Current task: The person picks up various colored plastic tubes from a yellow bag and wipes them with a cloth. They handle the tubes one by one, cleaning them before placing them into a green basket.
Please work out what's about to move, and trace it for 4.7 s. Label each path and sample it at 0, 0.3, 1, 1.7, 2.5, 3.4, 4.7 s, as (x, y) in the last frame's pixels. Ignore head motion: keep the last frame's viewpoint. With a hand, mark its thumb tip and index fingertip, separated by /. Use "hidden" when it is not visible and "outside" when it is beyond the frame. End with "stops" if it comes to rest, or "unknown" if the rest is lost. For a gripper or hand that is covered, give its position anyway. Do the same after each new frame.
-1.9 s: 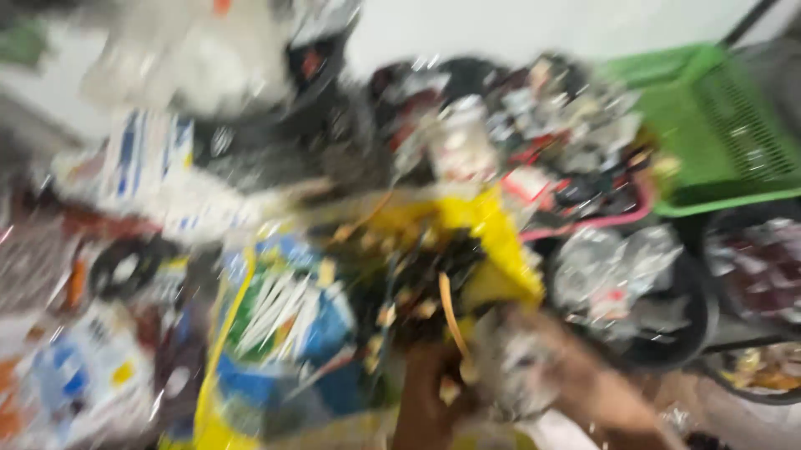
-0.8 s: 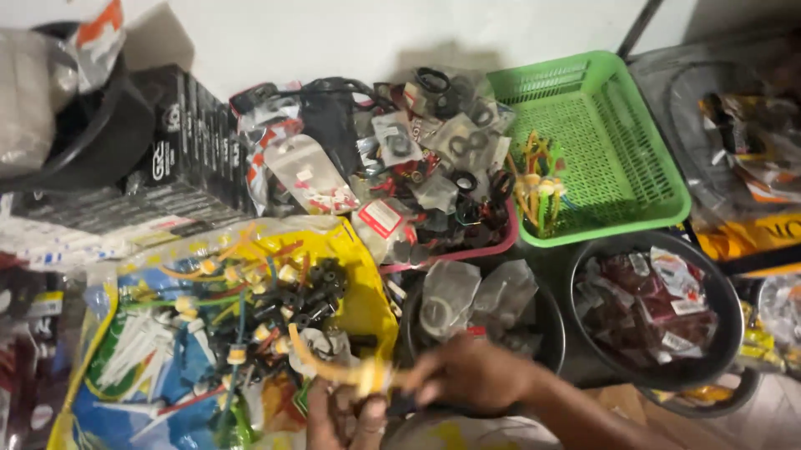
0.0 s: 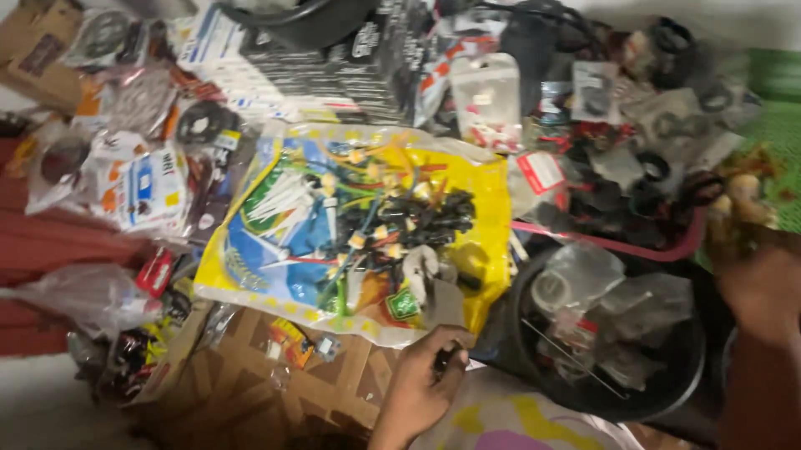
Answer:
grey-white cloth: (432, 285) (432, 285) (457, 282) (310, 267) (275, 256) (301, 270) (330, 274)
blue tube with filter: (380, 233) (380, 233) (340, 224) (307, 254) (267, 242) (277, 266) (283, 259)
left hand: (460, 362)/(469, 343) (389, 318)/(398, 297) (342, 231)/(342, 205) (280, 251)/(289, 230) (225, 236)/(242, 228) (244, 252)/(244, 245) (236, 247)/(244, 243)
right hand: (720, 225)/(744, 240) (594, 266)/(588, 249) (480, 291)/(477, 277) (321, 282)/(338, 229) (280, 263)/(283, 238) (299, 291)/(303, 265) (322, 291)/(336, 260)

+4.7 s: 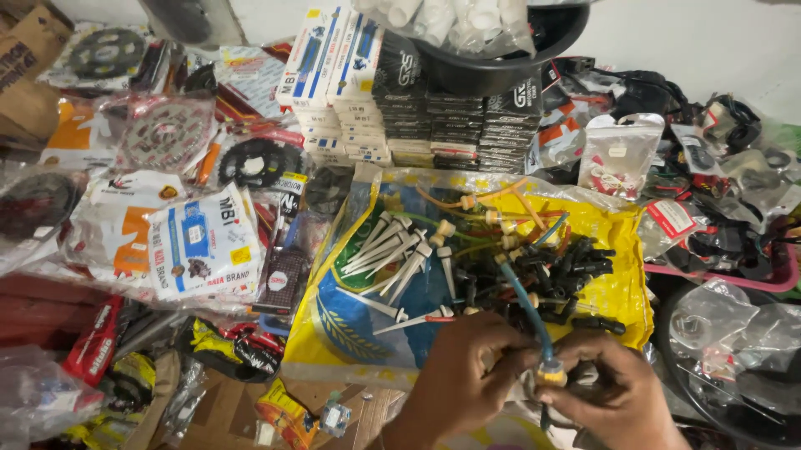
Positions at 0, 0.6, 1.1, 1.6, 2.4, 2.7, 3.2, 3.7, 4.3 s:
grey-white cloth: (569, 381) (636, 354) (572, 391) (577, 347) (566, 366) (566, 366) (566, 366) (566, 366) (533, 358)
blue tube with filter: (551, 373) (561, 369) (581, 377) (579, 363) outside outside outside outside outside
left hand: (524, 365)/(529, 359) (547, 370)/(541, 341) (551, 396)/(573, 382) (560, 359)/(554, 333) (606, 415)/(601, 400) (610, 422)/(610, 412) (597, 432)/(601, 417) (622, 426)/(622, 415) (441, 359)/(435, 334)
right hand: (545, 401)/(564, 362) (681, 330)/(664, 304) (584, 408)/(577, 345) (595, 395)/(607, 328) outside outside (793, 305)/outside outside (565, 401)/(548, 359)

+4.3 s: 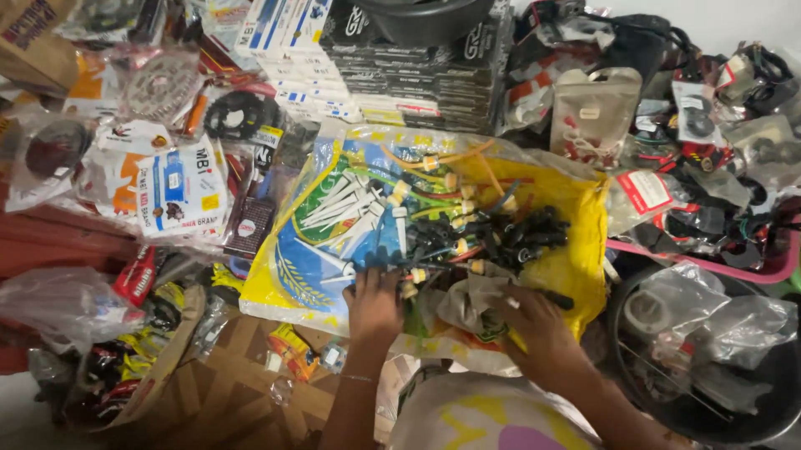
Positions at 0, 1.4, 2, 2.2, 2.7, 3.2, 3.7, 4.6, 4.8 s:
grey-white cloth: (473, 300) (567, 287) (559, 327) (557, 302) (730, 308) (601, 348) (611, 342) (566, 283) (566, 283)
red tube with filter: (417, 275) hidden hidden (542, 315) (552, 302) (564, 337) (549, 339) (562, 350) (568, 350)
left hand: (398, 297)/(395, 274) (482, 313)/(494, 317) (535, 323)/(558, 328) (528, 321)/(542, 327) (512, 319)/(525, 334) (536, 348)/(553, 331) (562, 355)/(563, 335) (587, 390)/(571, 332) (585, 382)/(576, 328)
right hand: (510, 343)/(495, 303) (592, 315)/(612, 270) (588, 286)/(557, 298) (574, 277)/(561, 282) (636, 303)/(633, 282) (616, 340)/(605, 300) (638, 313)/(617, 291) (587, 343)/(574, 340) (589, 349)/(582, 348)

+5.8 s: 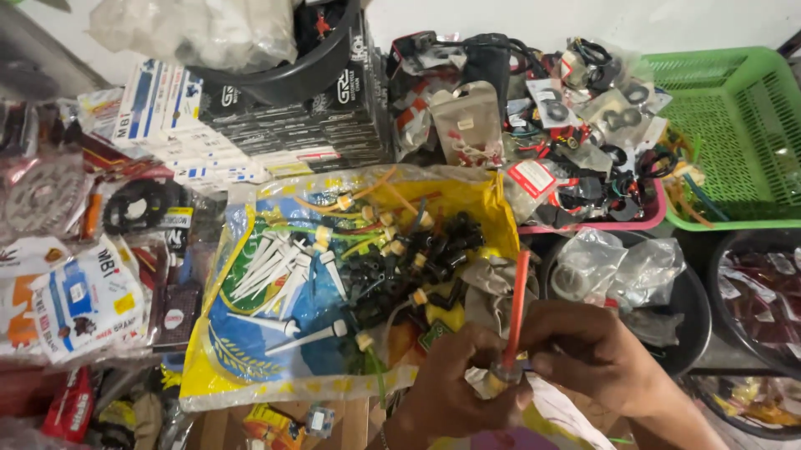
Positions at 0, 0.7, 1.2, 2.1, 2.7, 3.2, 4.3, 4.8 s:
grey-white cloth: (493, 290) (493, 290) (493, 290) (493, 290) (493, 290) (493, 290) (501, 332) (519, 280)
red tube with filter: (504, 376) (490, 383) (478, 401) (465, 424) (470, 406) (462, 407) (389, 362) (373, 349)
left hand: (522, 391)/(505, 359) (511, 400)/(491, 362) (495, 402)/(466, 375) (487, 420)/(448, 415) (496, 410)/(461, 394) (484, 413)/(453, 396) (412, 370)/(381, 328) (375, 354)/(373, 324)
right hand: (538, 365)/(525, 356) (508, 368)/(504, 365) (492, 388)/(490, 392) (478, 404)/(481, 403) (488, 393)/(491, 396) (486, 389)/(483, 391) (473, 301)/(461, 276) (522, 272)/(504, 249)

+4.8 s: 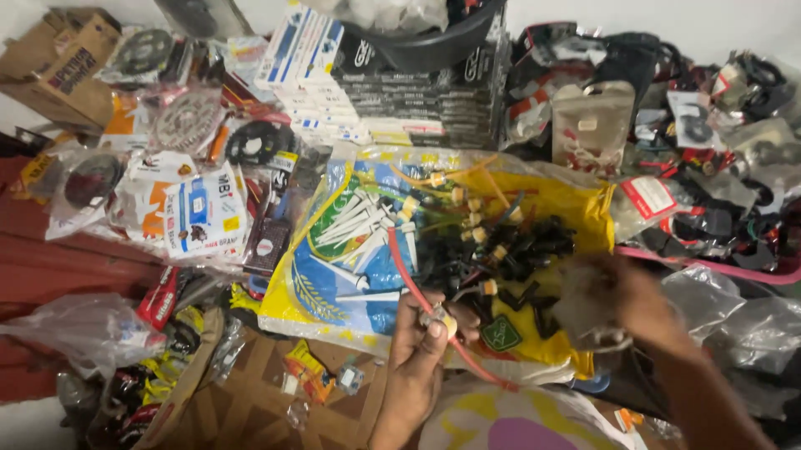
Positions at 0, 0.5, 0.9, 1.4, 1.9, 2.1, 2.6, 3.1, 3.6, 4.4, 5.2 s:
grey-white cloth: (591, 302) (513, 387) (555, 334) (503, 358) (462, 326) (466, 327) (455, 324) stops
red tube with filter: (441, 324) (470, 327) (489, 323) (486, 320) (505, 317) (516, 324) (527, 339) (539, 340) (541, 344) stops
left hand: (442, 328)/(444, 300) (478, 343)/(454, 311) (485, 335)/(466, 305) (489, 340)/(484, 302) (477, 340)/(497, 287) (485, 350)/(517, 308) (506, 353)/(528, 321) (515, 362)/(543, 322) (517, 361)/(548, 324) (522, 372)/(548, 330) (524, 369)/(549, 328)
right hand: (598, 295)/(583, 267) (515, 375)/(506, 315) (618, 313)/(602, 291) (499, 356)/(502, 328) (527, 358)/(521, 351) (534, 365)/(530, 358) (539, 378)/(527, 377) (556, 380)/(543, 374) (557, 371)/(545, 378) (554, 375)/(541, 382) (554, 373)/(537, 383)

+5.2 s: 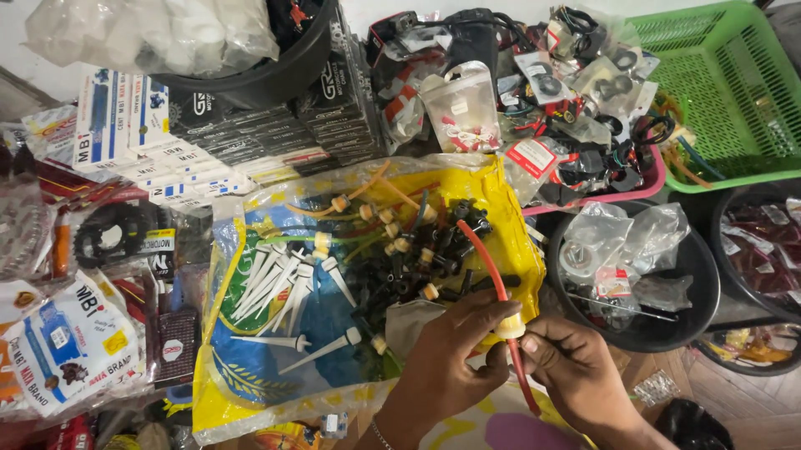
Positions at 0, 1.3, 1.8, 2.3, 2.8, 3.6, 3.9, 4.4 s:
grey-white cloth: (411, 325) (411, 325) (411, 325) (411, 325) (411, 325) (411, 325) (411, 341) (473, 268)
red tube with filter: (509, 325) (519, 335) (511, 329) (527, 290) (734, 152) hidden hidden hidden
green tube with filter: (379, 344) (379, 344) (379, 344) (379, 344) (379, 344) (379, 344) (369, 345) (347, 328)
left hand: (505, 357)/(514, 309) (509, 361)/(523, 318) (498, 356)/(505, 313) (495, 342)/(487, 290) (565, 341)/(569, 321) (424, 383)/(405, 365) (391, 373)/(355, 350) (347, 375)/(352, 343)
right hand: (527, 342)/(515, 357) (537, 351)/(529, 359) (538, 348)/(522, 351) (576, 332)/(550, 326) (753, 194)/(752, 178) (624, 183)/(615, 181) (460, 366)/(420, 335) (496, 256)/(477, 260)

